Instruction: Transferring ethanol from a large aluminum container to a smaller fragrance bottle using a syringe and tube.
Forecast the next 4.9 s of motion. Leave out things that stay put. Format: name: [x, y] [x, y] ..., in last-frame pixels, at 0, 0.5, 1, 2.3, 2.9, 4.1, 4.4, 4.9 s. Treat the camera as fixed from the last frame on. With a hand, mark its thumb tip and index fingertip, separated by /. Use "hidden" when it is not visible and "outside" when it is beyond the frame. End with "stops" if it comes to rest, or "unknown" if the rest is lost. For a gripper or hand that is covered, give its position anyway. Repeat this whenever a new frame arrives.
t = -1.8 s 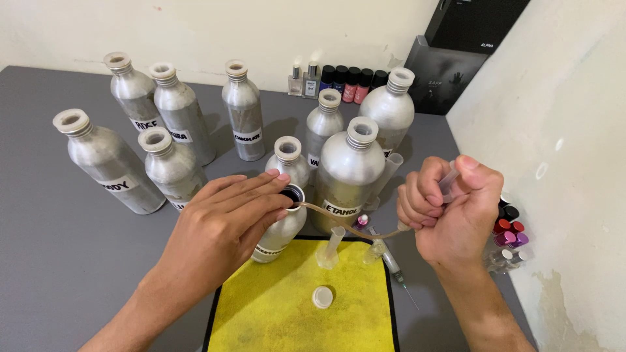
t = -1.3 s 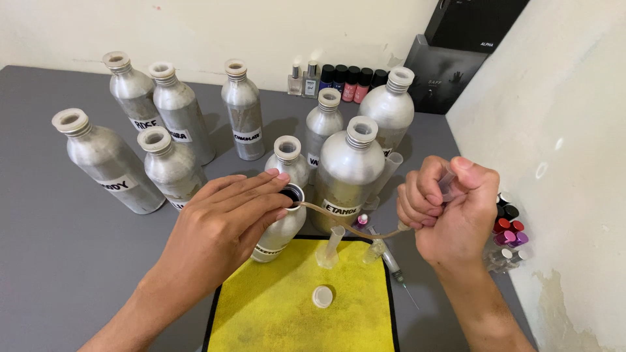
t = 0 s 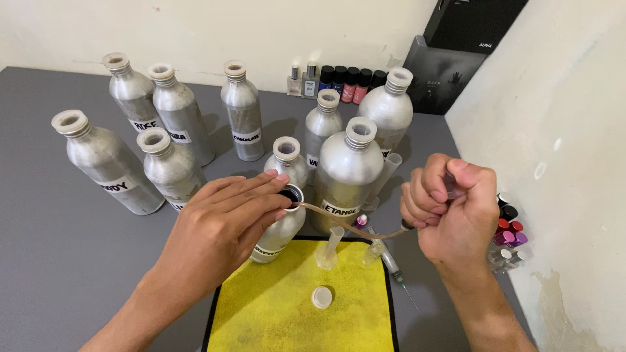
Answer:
plastic syringe with tube: [438, 197] [453, 205] [478, 221] [391, 237] [391, 237] hidden hidden hidden
aluminum bottle labeled GREENTEA: [277, 229] [275, 228] [267, 226] [278, 239] [271, 241] [277, 234] stops
translucent white bottle plug: [322, 297] [322, 297] [322, 297] [322, 297] [322, 297] [272, 191] [281, 196] [281, 195]
left hand: [279, 212]/[285, 204] [276, 210]/[283, 203] [248, 202]/[254, 210] [261, 214]/[258, 219] [257, 226]/[258, 220] [280, 254]/[268, 218] [283, 250]/[275, 217] [284, 247]/[275, 213]
right hand: [450, 170]/[445, 199] [494, 153]/[489, 184] [466, 188]/[446, 174] [387, 222]/[391, 214] [335, 309]/[338, 288] [275, 212]/[281, 200] [286, 210]/[285, 205] [280, 209]/[287, 202]

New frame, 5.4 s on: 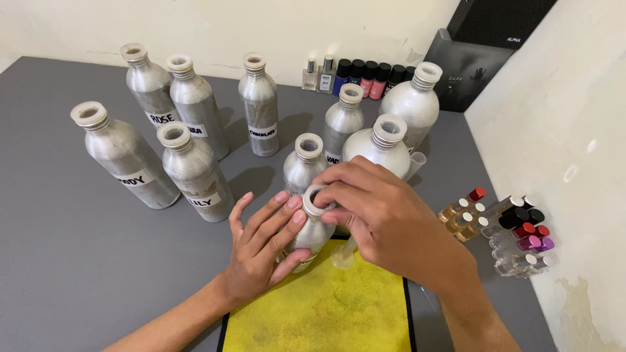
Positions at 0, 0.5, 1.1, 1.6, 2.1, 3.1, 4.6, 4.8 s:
translucent white bottle plug: [317, 199] [315, 199] [316, 196] [320, 197] [320, 199] [319, 195] [328, 207] [339, 220]
left hand: [308, 249]/[302, 216] [307, 249]/[300, 216] [308, 247]/[301, 215] [308, 248]/[302, 216] [309, 248]/[304, 216] [310, 245]/[300, 213] [318, 256]/[303, 210] [323, 264]/[318, 209]
right hand: [335, 205]/[323, 209] [312, 217]/[322, 210] [315, 222]/[320, 202] [316, 218]/[327, 178] [352, 190]/[313, 178] [339, 191]/[345, 193] [311, 230]/[324, 193] [302, 239]/[337, 202]

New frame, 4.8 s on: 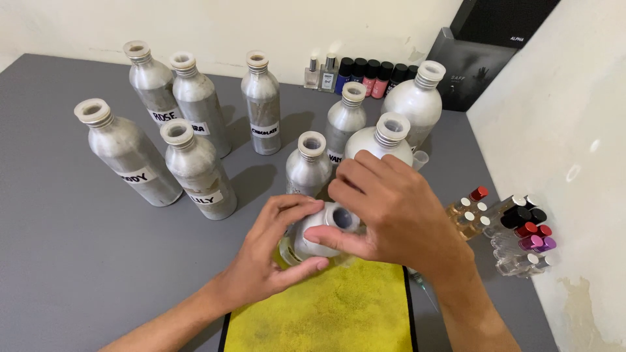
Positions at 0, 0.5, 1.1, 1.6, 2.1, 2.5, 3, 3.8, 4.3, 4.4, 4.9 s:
aluminum bottle labeled GREENTEA: [313, 237] [311, 240] [302, 231] [297, 235] [255, 196] [257, 183] [256, 174] stops
translucent white bottle plug: [341, 216] [338, 220] [311, 204] [296, 199] [249, 159] [250, 143] [251, 133] stops
aluminum bottle labeled LILY: [199, 173] [199, 173] [199, 173] [199, 173] [199, 173] [199, 173] [199, 173] [168, 197] [264, 259] [283, 260] [332, 249]
translucent white bottle plug: [176, 132] [176, 132] [176, 132] [176, 132] hidden hidden hidden [166, 151] [265, 219] [285, 227] [343, 205]
left hand: [325, 261]/[320, 205] [329, 266]/[308, 222] [321, 252]/[296, 202] [310, 227]/[270, 207] [271, 184]/[250, 160] [269, 166]/[251, 141] [257, 158]/[253, 124] [196, 172]/[197, 158] [281, 246]/[260, 232] [294, 252]/[279, 236] [344, 229]/[355, 194]
right hand: [304, 236]/[339, 199] [314, 202]/[352, 218] [317, 216]/[351, 217] [347, 225]/[369, 216] [327, 245]/[350, 232] [329, 243]/[350, 232] [324, 247]/[346, 232] [324, 249]/[343, 235] [355, 241]/[368, 227] [358, 239]/[372, 223] [386, 196]/[397, 211]

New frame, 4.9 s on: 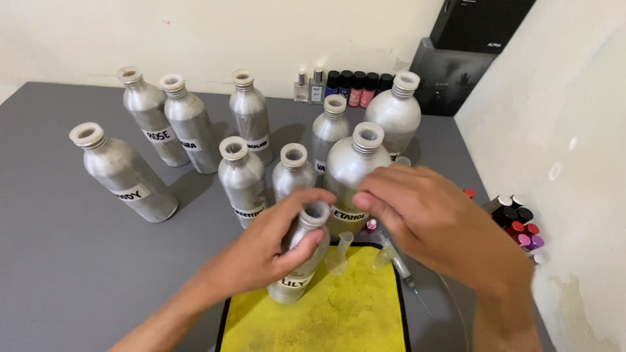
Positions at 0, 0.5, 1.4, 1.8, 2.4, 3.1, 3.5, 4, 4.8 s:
aluminum bottle labeled LILY: [301, 254] [296, 254] [294, 272] [300, 256] stops
translucent white bottle plug: [314, 212] [316, 222] [317, 261] [322, 226] [324, 224] [325, 222] [322, 225] [321, 221] [329, 228]
left hand: [323, 236]/[333, 201] [335, 284]/[303, 222] [321, 299]/[324, 247] [332, 280]/[308, 220] [333, 278]/[308, 219] [333, 278]/[313, 218] [333, 278]/[313, 218] [330, 279]/[310, 219] [328, 280]/[307, 219]
right hand: [360, 201]/[372, 216] [292, 220]/[336, 222] [294, 254]/[319, 252] [295, 236]/[353, 229] [329, 242]/[304, 214] [313, 243]/[322, 195] [326, 249]/[309, 210] [326, 238]/[304, 216] [331, 250]/[325, 237]

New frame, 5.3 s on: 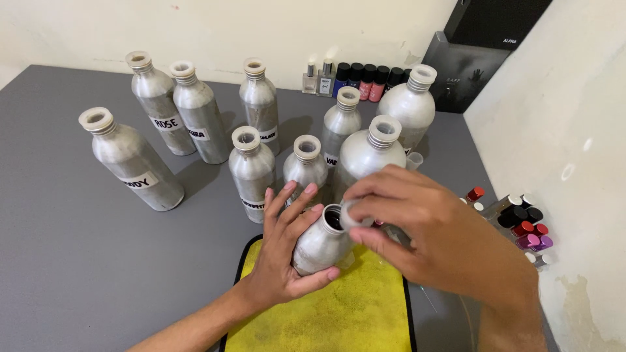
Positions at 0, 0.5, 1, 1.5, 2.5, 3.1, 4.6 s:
aluminum bottle labeled LILY: [320, 243] [317, 241] [317, 242] [320, 245] [317, 246] [328, 247] [314, 232]
translucent white bottle plug: [356, 215] [353, 205] [345, 198] [339, 196] [337, 219] [376, 236] hidden
left hand: [339, 271]/[319, 210] [336, 268]/[317, 207] [336, 268]/[317, 207] [338, 273]/[320, 212] [336, 272]/[319, 211] [345, 272]/[332, 215] [334, 255]/[302, 201]
right hand: [351, 235]/[345, 227] [343, 221]/[352, 215] [337, 216]/[345, 207] [331, 217]/[337, 205] [329, 243]/[341, 234] [371, 256]/[372, 251] [363, 305]/[344, 290]

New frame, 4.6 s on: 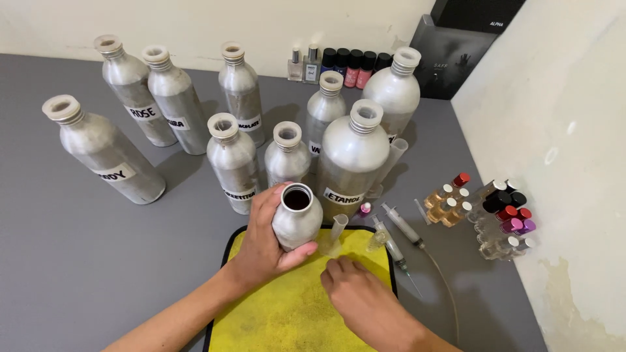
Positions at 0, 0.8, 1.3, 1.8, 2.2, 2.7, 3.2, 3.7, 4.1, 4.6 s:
plastic syringe with tube: [403, 226] [403, 226] [403, 226] [403, 226] [403, 226] [403, 226] [403, 226] [403, 226] [403, 226] [418, 202]
left hand: [317, 246]/[283, 192] [317, 248]/[285, 190] [319, 248]/[286, 189] [319, 248]/[286, 189] [319, 248]/[286, 189] [318, 247]/[285, 189] [318, 247]/[285, 190] [317, 245]/[285, 189] [314, 245]/[286, 186] [265, 217]/[279, 198]
right hand: [349, 295]/[330, 280] [357, 292]/[337, 278] [358, 284]/[346, 273] [356, 283]/[344, 274] [357, 284]/[346, 274] [333, 288]/[360, 268] [353, 298]/[338, 285] [358, 282]/[361, 267] [405, 221]/[405, 202] [417, 215]/[415, 177]

